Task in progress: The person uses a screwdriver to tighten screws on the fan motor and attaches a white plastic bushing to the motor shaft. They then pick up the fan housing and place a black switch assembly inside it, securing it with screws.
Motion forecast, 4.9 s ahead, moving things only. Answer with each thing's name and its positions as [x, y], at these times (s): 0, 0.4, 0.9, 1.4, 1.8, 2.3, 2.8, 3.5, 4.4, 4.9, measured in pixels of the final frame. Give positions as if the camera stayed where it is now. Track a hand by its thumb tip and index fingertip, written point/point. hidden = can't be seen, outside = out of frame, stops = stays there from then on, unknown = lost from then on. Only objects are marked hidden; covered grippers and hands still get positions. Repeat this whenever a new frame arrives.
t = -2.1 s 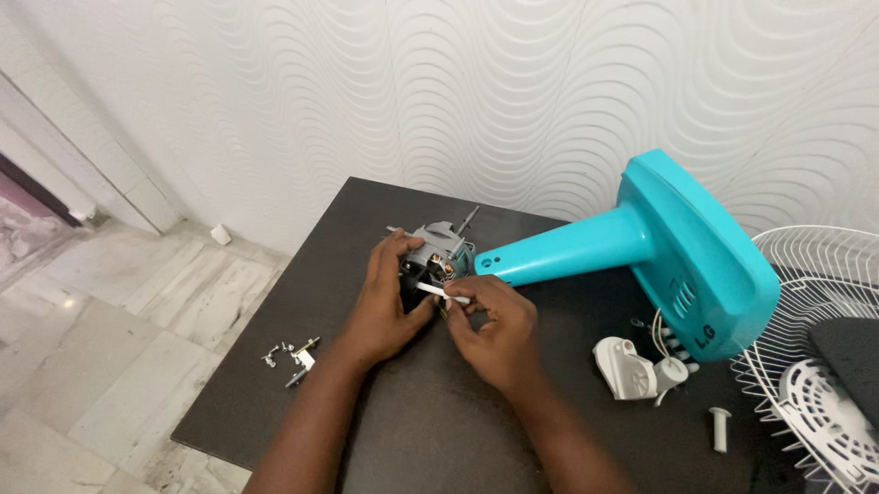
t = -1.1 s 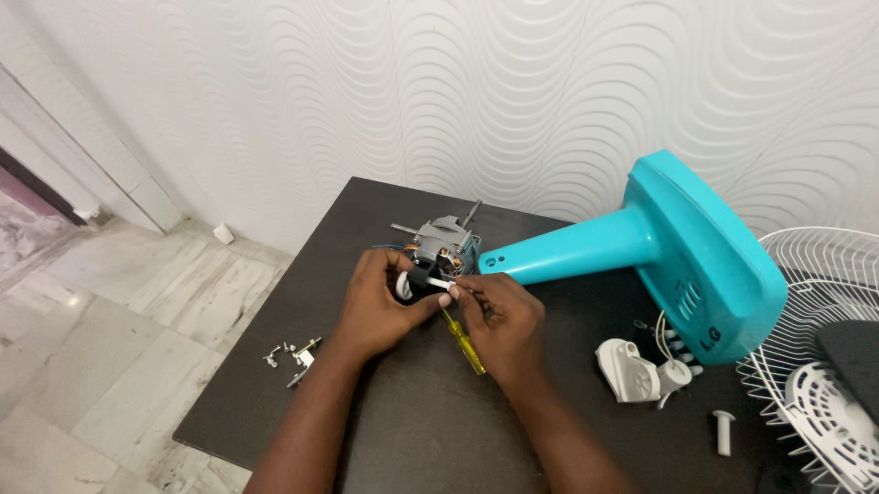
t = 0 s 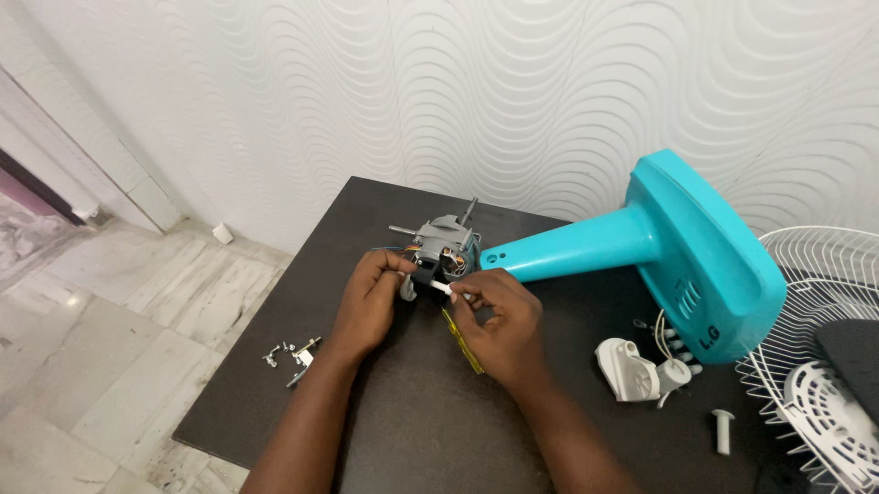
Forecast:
white plastic gear pin: [442, 287] [444, 284] [451, 285] [452, 284] [452, 285] [452, 285] [451, 285] [455, 284] stops
left hand: [394, 272]/[410, 271] [390, 273]/[413, 271] [395, 274]/[417, 274] [394, 273]/[416, 273] [398, 272]/[418, 272] [402, 271]/[419, 272] [403, 274]/[418, 276] [400, 269]/[416, 270] [412, 263]/[413, 257] [413, 264]/[412, 262]

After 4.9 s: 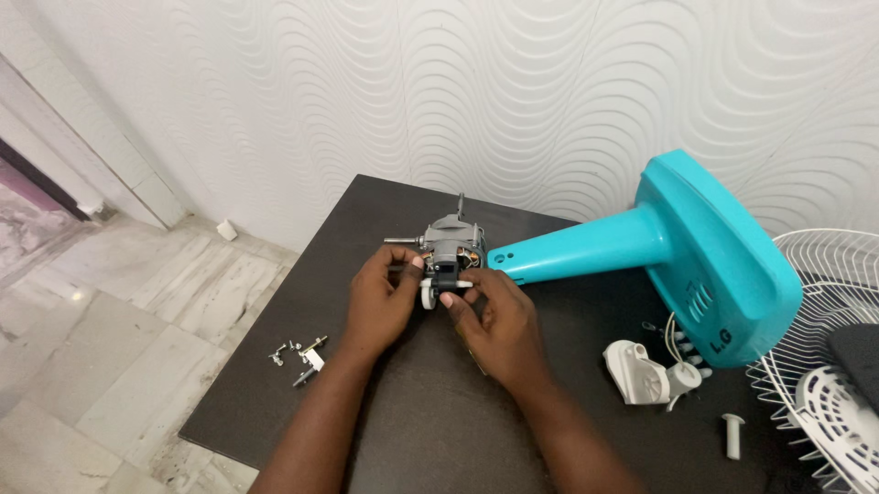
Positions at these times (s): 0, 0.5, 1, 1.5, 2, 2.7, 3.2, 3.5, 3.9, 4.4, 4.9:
grey metal fan motor: [450, 243] [446, 243] [442, 243] [442, 242] [436, 245] [429, 247] [424, 244] [417, 242] [410, 241] [409, 243] [402, 248]
white plastic gear pin: [464, 284] [468, 280] [464, 277] hidden hidden [473, 258] [466, 259] [457, 267] [445, 279] [445, 282] [435, 294]
left hand: [418, 262]/[416, 260] [415, 266]/[413, 265] [416, 256]/[413, 268] [413, 260]/[412, 265] [409, 259]/[405, 274] [409, 252]/[387, 236] [424, 258]/[393, 218] [434, 271]/[381, 209] [418, 266]/[369, 207] [417, 259]/[367, 204] [416, 256]/[372, 207]
right hand: [446, 300]/[460, 279] [454, 297]/[466, 273] [460, 295]/[462, 266] [466, 294]/[462, 266] [445, 298]/[464, 263] [455, 291]/[466, 261] [460, 293]/[466, 266] [460, 294]/[458, 270] [450, 301]/[447, 280] [453, 299]/[448, 284] [443, 307]/[444, 293]

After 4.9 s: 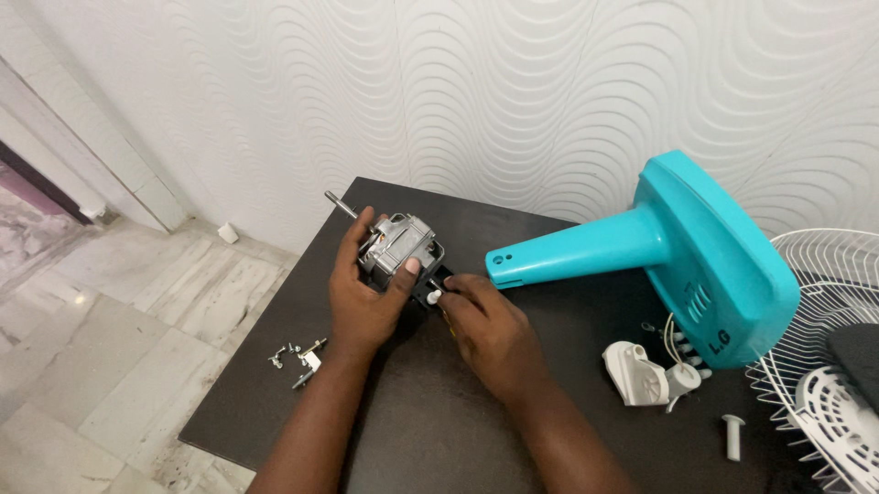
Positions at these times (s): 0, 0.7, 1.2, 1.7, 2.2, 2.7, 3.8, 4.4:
white plastic gear pin: [434, 296] [440, 300] [438, 303] [432, 292] [446, 285] [451, 281] stops
left hand: [414, 258]/[370, 210] [418, 263]/[373, 210] [406, 249]/[365, 220] [378, 242]/[358, 224] [389, 248]/[369, 257] [402, 256]/[364, 240] [624, 447]/[620, 426] outside/[732, 472]
right hand: [442, 310]/[442, 295] [433, 317]/[445, 285] [435, 323]/[443, 289] [453, 314]/[460, 295] [477, 304]/[489, 303] [504, 340]/[506, 326] [618, 472]/[617, 453] outside

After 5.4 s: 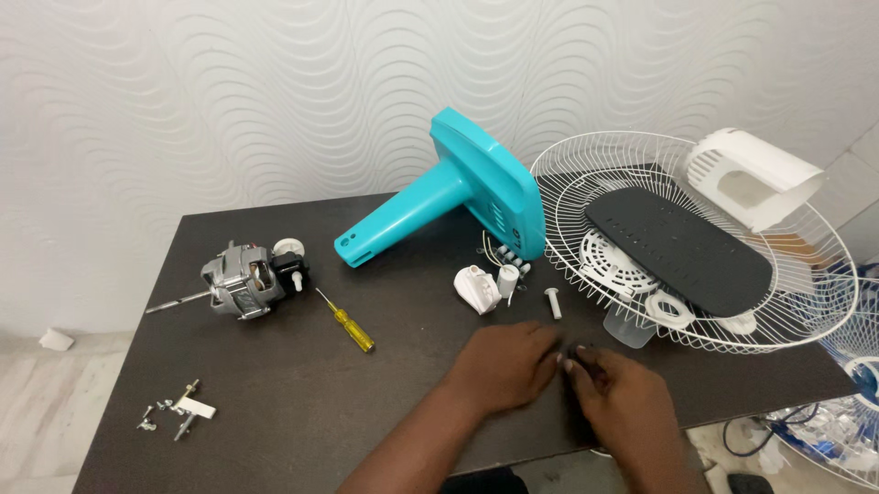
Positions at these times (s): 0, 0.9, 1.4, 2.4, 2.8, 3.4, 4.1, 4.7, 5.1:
black plastic gearbox cover: [578, 361] [433, 350] [368, 316] [327, 301] [321, 295] [293, 309] [283, 323] stops
left hand: [556, 360]/[554, 344] [417, 362]/[417, 339] [341, 334]/[337, 322] [321, 341]/[311, 325] [301, 330]/[294, 326] [287, 343]/[286, 331] [251, 362]/[255, 349] [125, 424]/[120, 409] [93, 445]/[102, 427]
right hand: [568, 366]/[580, 350] [424, 363]/[428, 349] [366, 331]/[369, 314] [325, 316]/[322, 286] [332, 292]/[329, 276] [309, 312]/[301, 288] [303, 322]/[290, 298] stops

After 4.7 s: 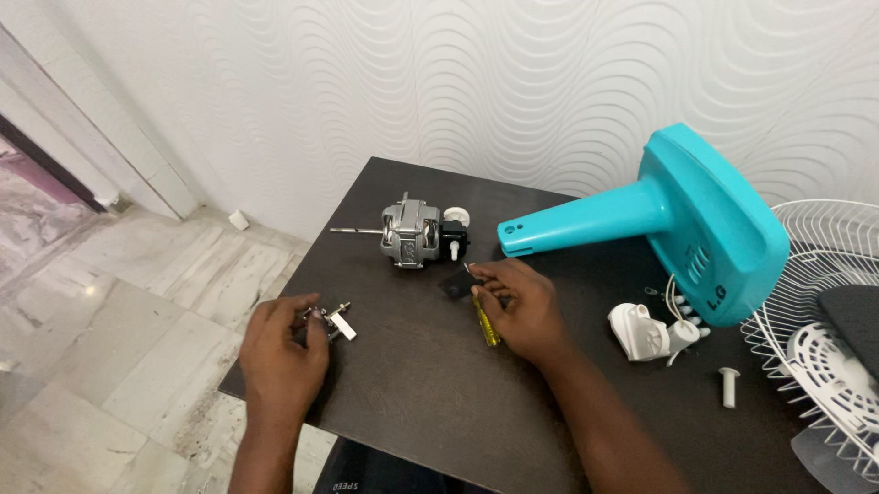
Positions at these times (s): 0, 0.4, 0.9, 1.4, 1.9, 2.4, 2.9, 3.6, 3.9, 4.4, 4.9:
black plastic gearbox cover: [457, 285] [456, 284] [456, 282] [457, 285] [463, 271] [460, 271] [465, 265] [458, 255] [450, 248] [455, 243] [458, 240]
small metal screw: hidden hidden hidden hidden [456, 282] [458, 284] [466, 278] [478, 270] stops
left hand: [315, 319]/[314, 304] [286, 325]/[295, 313] [288, 319]/[296, 315] [412, 286]/[418, 273] [439, 280]/[451, 268] [449, 276]/[450, 271] [453, 278]/[457, 270] [448, 259]/[447, 246] [435, 252]/[433, 244] [448, 244]/[446, 236] [447, 239]/[440, 217]
right hand: [475, 291]/[471, 266] [475, 291]/[471, 266] [475, 288]/[471, 264] [474, 284]/[475, 266] [475, 279]/[480, 266] [470, 289]/[478, 271] [462, 290]/[473, 275] [477, 281]/[486, 278] [486, 277]/[477, 263] stops

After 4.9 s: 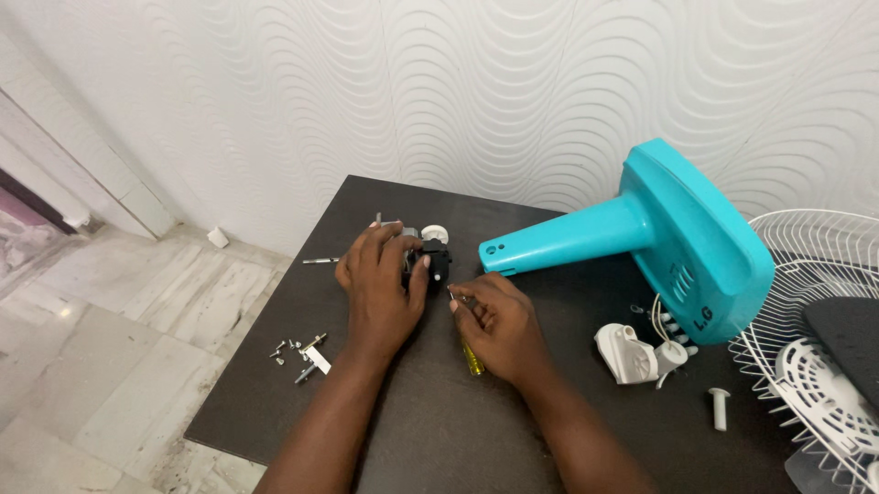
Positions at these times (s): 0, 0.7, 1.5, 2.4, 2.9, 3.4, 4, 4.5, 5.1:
grey metal fan motor: [393, 247] [395, 246] [416, 268] [415, 266] [417, 266] [418, 267] [390, 260] stops
white plastic gear pin: [437, 277] [435, 278] [453, 297] [455, 299] [455, 300] [456, 301] [435, 281] stops
black plastic gearbox cover: [435, 265] [434, 264] [452, 282] [452, 280] [453, 278] [454, 278] [430, 266] stops
yellow-handled screwdriver: [467, 346] [467, 346] [467, 346] [467, 346] [467, 346] [467, 346] [459, 315] [473, 292] [471, 293]
left hand: [424, 264]/[416, 242] [423, 279]/[422, 239] [441, 303]/[440, 260] [449, 286]/[441, 265] [450, 287]/[444, 267] [452, 291]/[445, 269] [428, 271]/[415, 250] [426, 270]/[410, 256] [421, 265]/[422, 247]
right hand: [456, 306]/[453, 287] [456, 307]/[452, 287] [464, 294]/[466, 283] [462, 291]/[464, 283] [463, 294]/[463, 285] [463, 286]/[470, 283] [452, 328]/[454, 297] [461, 292]/[470, 281] [464, 296]/[463, 278]

